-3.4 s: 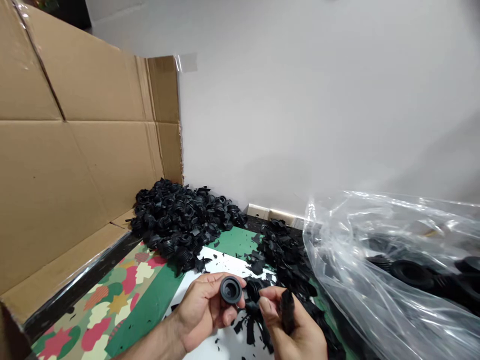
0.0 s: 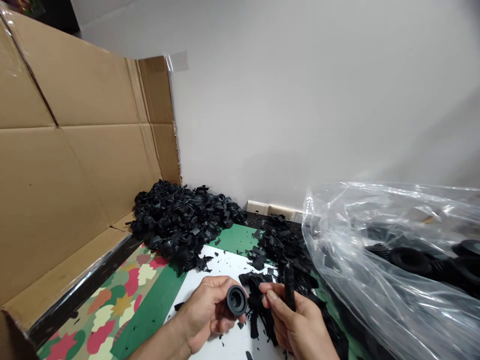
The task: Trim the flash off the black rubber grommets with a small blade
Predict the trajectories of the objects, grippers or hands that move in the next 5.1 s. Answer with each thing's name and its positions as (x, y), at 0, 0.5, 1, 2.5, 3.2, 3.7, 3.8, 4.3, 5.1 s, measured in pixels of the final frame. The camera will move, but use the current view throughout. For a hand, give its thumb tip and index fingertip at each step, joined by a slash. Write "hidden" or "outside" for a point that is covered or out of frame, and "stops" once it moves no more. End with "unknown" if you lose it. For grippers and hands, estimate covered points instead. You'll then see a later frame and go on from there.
black-handled trimming knife: (289, 288) (290, 289) (290, 289) (287, 326) (293, 321) (293, 310) (297, 312) (299, 321) (300, 319)
left hand: (241, 277)/(242, 297) (240, 275)/(242, 294) (241, 279)/(238, 293) (236, 267)/(235, 293) (237, 267)/(237, 295) (237, 273)/(238, 301) stops
right hand: (262, 285)/(260, 288) (261, 287)/(264, 298) (269, 280)/(261, 285) (248, 306)/(247, 300) (255, 303)/(253, 299) (257, 300)/(256, 301) (258, 301)/(257, 300) (256, 303)/(257, 302) (256, 305)/(256, 303)

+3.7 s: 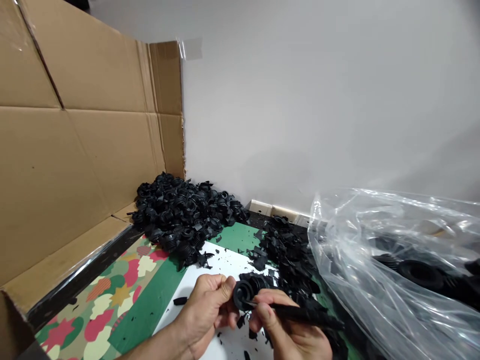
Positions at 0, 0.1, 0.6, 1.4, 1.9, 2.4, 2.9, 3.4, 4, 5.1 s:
black-handled trimming knife: (299, 314) (302, 316) (305, 325) (305, 323) (296, 331) (296, 329) (294, 327) (298, 328) (302, 329) (301, 333)
right hand: (261, 301)/(259, 301) (261, 301)/(260, 300) (259, 303)/(261, 302) (258, 305)/(259, 303) (257, 307)/(256, 305) (256, 307)/(255, 304) (254, 309)/(250, 305) (256, 307)/(255, 304) stops

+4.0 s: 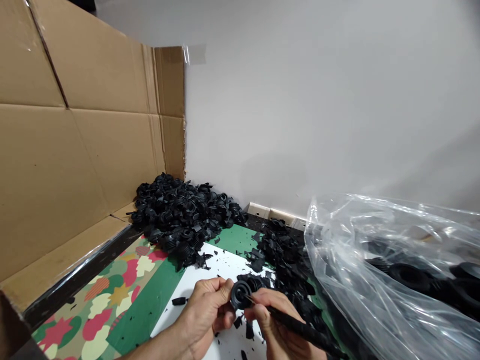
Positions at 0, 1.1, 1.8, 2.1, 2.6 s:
black rubber grommet: (241, 295) (241, 299) (242, 297) (246, 302) (253, 308)
black-handled trimming knife: (299, 328) (297, 332) (266, 286) (269, 288) (269, 289)
left hand: (241, 276)/(235, 297) (243, 278)/(236, 299) (244, 278)/(232, 297) (246, 278)/(236, 297) (240, 294)/(250, 308)
right hand: (257, 308)/(253, 304) (257, 307)/(255, 305) (255, 290)/(248, 289) (249, 292)/(244, 302) (256, 294)/(253, 309)

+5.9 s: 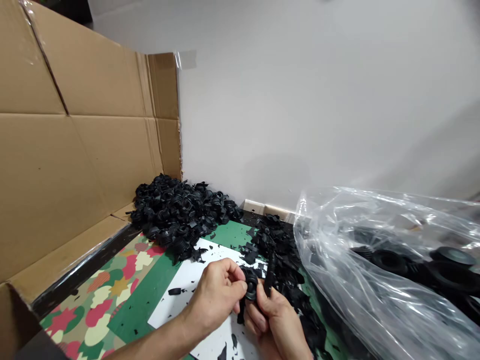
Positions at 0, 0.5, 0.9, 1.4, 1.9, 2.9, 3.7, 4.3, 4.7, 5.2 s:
black rubber grommet: (251, 287) (252, 285) (255, 284) (249, 281) (248, 282) (241, 289) (246, 286) (241, 293) (245, 288) (245, 286)
black-handled trimming knife: (269, 276) (273, 278) (274, 272) (269, 274) (266, 274) (258, 278) (260, 279) (254, 279) (260, 277) (266, 275)
left hand: (241, 285)/(243, 282) (247, 284)/(243, 278) (257, 286)/(243, 278) (244, 272)/(243, 272) (240, 274)/(251, 281) (238, 267)/(231, 277) (237, 277)/(239, 286) (229, 283)/(228, 296) (237, 273)/(236, 285) (239, 275)/(230, 270)
right hand: (253, 278)/(250, 291) (257, 278)/(253, 282) (260, 269)/(261, 294) (251, 276)/(250, 287) (249, 279)/(249, 287) (240, 286)/(246, 299) (240, 284)/(247, 297) (238, 289)/(241, 299) (245, 286)/(247, 299) (242, 279)/(257, 298)

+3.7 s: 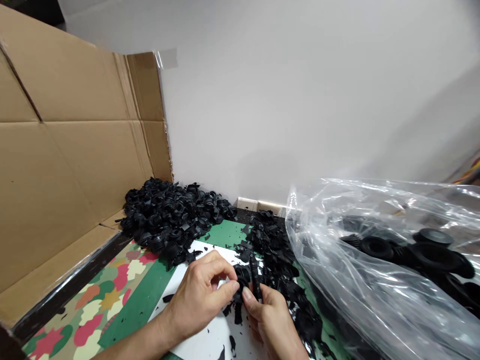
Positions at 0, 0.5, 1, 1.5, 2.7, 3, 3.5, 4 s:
left hand: (231, 280)/(234, 289) (224, 286)/(223, 300) (232, 276)/(231, 288) (233, 278)/(224, 273) (238, 292)/(234, 305) (226, 265)/(227, 276) (217, 265)/(226, 262) (228, 285)/(228, 301)
right hand: (235, 287)/(243, 299) (233, 292)/(237, 301) (239, 288)/(244, 300) (237, 282)/(253, 299) (235, 285)/(251, 303) (238, 282)/(254, 300) (237, 283)/(249, 298) (235, 283)/(245, 300)

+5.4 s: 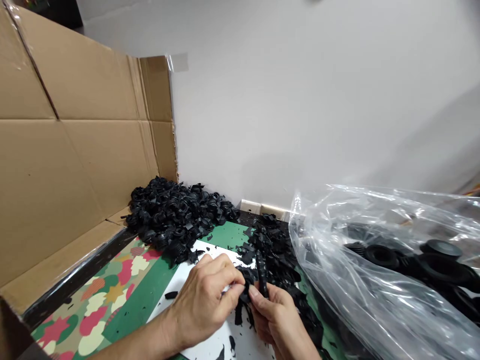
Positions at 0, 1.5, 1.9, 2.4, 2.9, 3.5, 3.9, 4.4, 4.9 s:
left hand: (237, 280)/(242, 292) (223, 273)/(229, 265) (234, 278)/(235, 277) (234, 280)/(240, 288) (237, 283)/(236, 301) (220, 264)/(221, 275) (224, 266)/(223, 267) (236, 280)/(242, 291) (234, 285)/(235, 304)

